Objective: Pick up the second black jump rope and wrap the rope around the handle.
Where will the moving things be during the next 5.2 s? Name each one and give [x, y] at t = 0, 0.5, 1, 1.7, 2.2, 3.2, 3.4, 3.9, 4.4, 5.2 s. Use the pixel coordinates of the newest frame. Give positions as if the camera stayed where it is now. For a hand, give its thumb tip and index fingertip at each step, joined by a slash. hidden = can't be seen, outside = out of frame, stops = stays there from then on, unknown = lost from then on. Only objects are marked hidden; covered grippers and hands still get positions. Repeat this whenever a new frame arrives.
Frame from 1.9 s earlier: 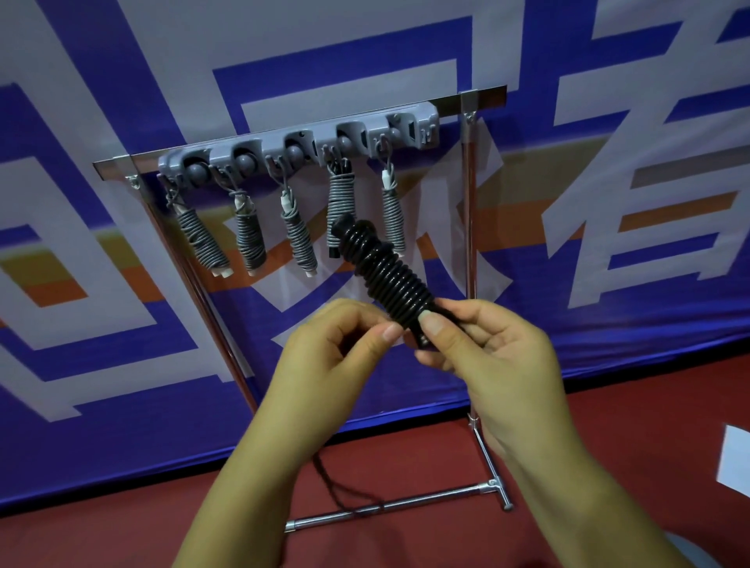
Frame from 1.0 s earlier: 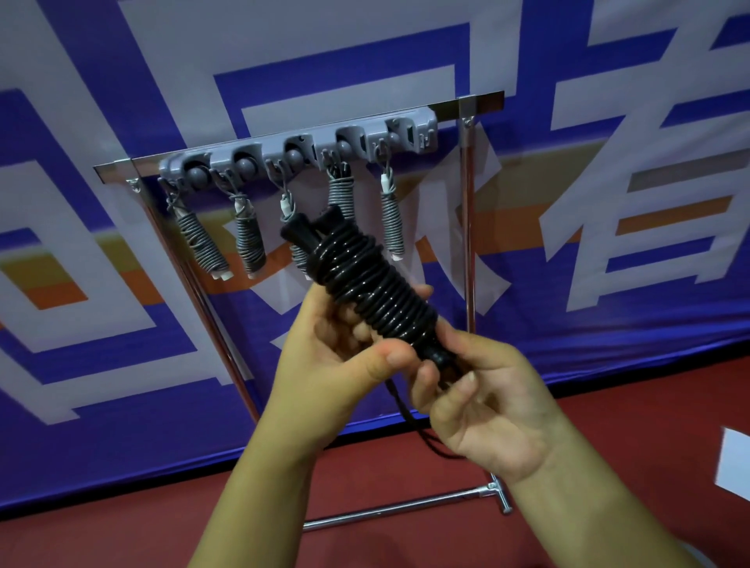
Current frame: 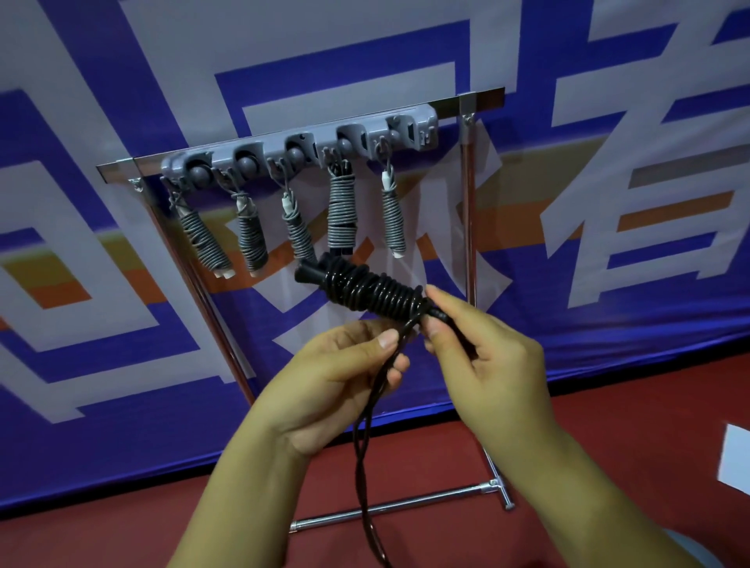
black jump rope: [377, 294] [383, 294] [392, 284] [388, 286] [378, 293] [362, 303] [383, 296] [431, 245] [412, 249] [420, 268]
left hand: [398, 343]/[419, 327] [400, 346]/[377, 351] [404, 323]/[387, 346] [403, 330]/[401, 328] [408, 347]/[387, 299] [394, 317]/[386, 328] [394, 331]/[409, 319] [357, 339]/[385, 350] [357, 331]/[350, 344] [367, 314]/[370, 305]
right hand: [434, 320]/[431, 277] [427, 313]/[422, 283] [431, 302]/[419, 287] [435, 306]/[416, 297] [432, 318]/[407, 326] [383, 348]/[386, 295] [413, 322]/[415, 284] [455, 265]/[461, 235] [446, 258]/[438, 245] [455, 276]/[441, 282]

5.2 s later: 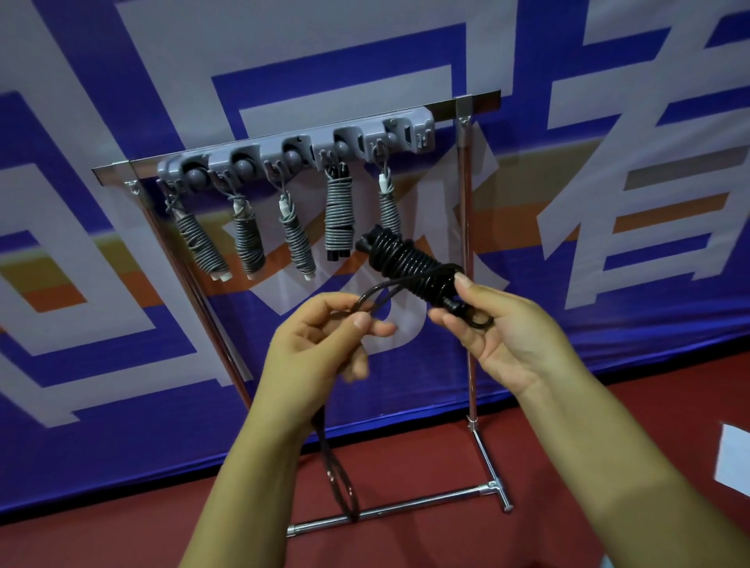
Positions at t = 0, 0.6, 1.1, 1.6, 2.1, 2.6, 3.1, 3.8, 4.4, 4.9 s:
black jump rope: [417, 271] [399, 299] [401, 293] [400, 309] [378, 308] [346, 343] [339, 437] [378, 389] [402, 354] [402, 307]
left hand: [364, 317]/[367, 308] [335, 320]/[359, 295] [317, 347]/[328, 302] [403, 410]/[421, 401] [388, 364]/[377, 356] unknown
right hand: [452, 279]/[438, 284] [427, 297]/[417, 295] [433, 298]/[424, 284] [445, 303]/[428, 320] [430, 302]/[404, 311] [408, 330]/[376, 325] [392, 393]/[365, 395] [400, 368]/[418, 373] [423, 339]/[437, 347] [446, 297]/[440, 309]

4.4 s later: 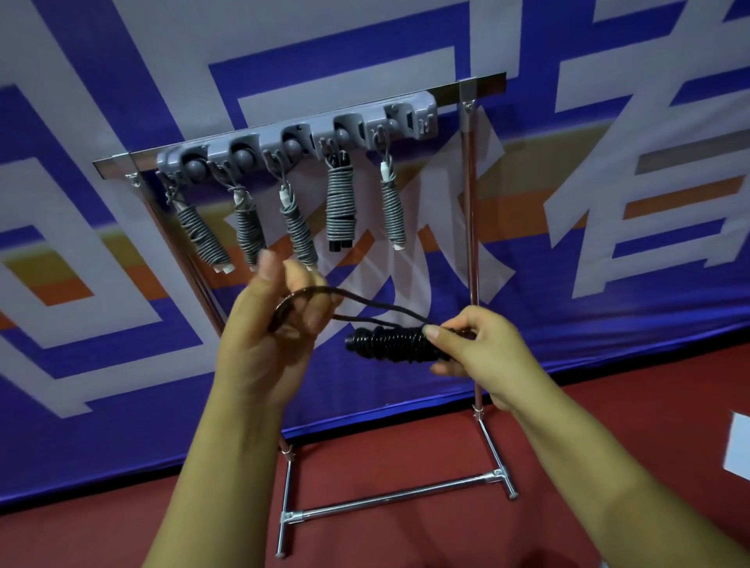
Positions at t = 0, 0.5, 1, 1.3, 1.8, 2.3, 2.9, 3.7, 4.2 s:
black jump rope: [403, 344] [403, 297] [388, 309] [379, 369] [370, 405] [401, 403] [416, 349] [411, 372] [399, 394]
left hand: [288, 258]/[304, 308] [352, 414]/[329, 418] [391, 359]/[418, 410] [410, 386]/[415, 393] [393, 343]/[368, 347] [366, 352]/[368, 352] [413, 328]/[407, 303] [415, 338]/[431, 336] [401, 347]/[429, 334]
right hand: [426, 330]/[440, 337] [449, 287]/[442, 299] [449, 290]/[439, 301] [437, 306]/[437, 334] [427, 356]/[437, 372] [399, 365]/[422, 366] [427, 306]/[443, 330] [392, 356]/[426, 311] [381, 369]/[413, 336]

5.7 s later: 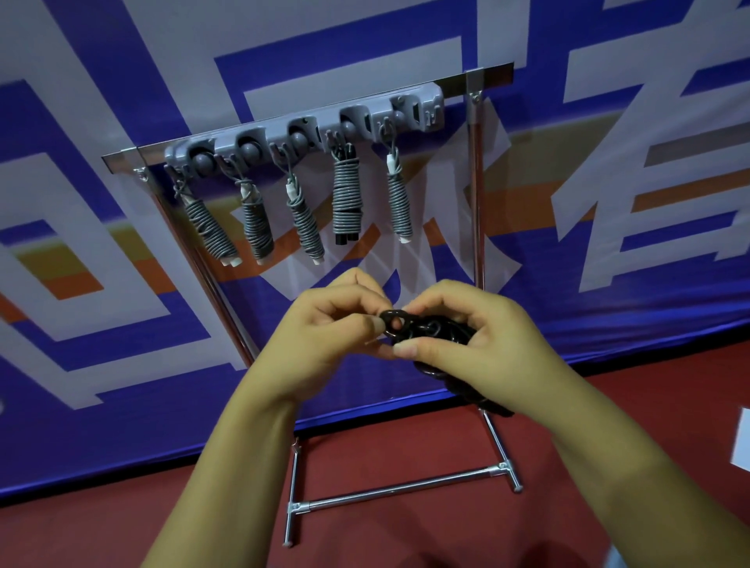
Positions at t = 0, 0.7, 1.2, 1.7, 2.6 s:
black jump rope: [451, 357] [466, 363] [477, 375] [473, 341] [454, 219]
left hand: [386, 328]/[402, 329] [406, 302]/[417, 285] [419, 303]/[422, 294] [356, 230]/[361, 232] [428, 116]/[429, 121]
right hand: [393, 350]/[398, 322] [407, 334]/[411, 319] [410, 335]/[414, 319] [424, 280]/[423, 262] [438, 133]/[437, 157]

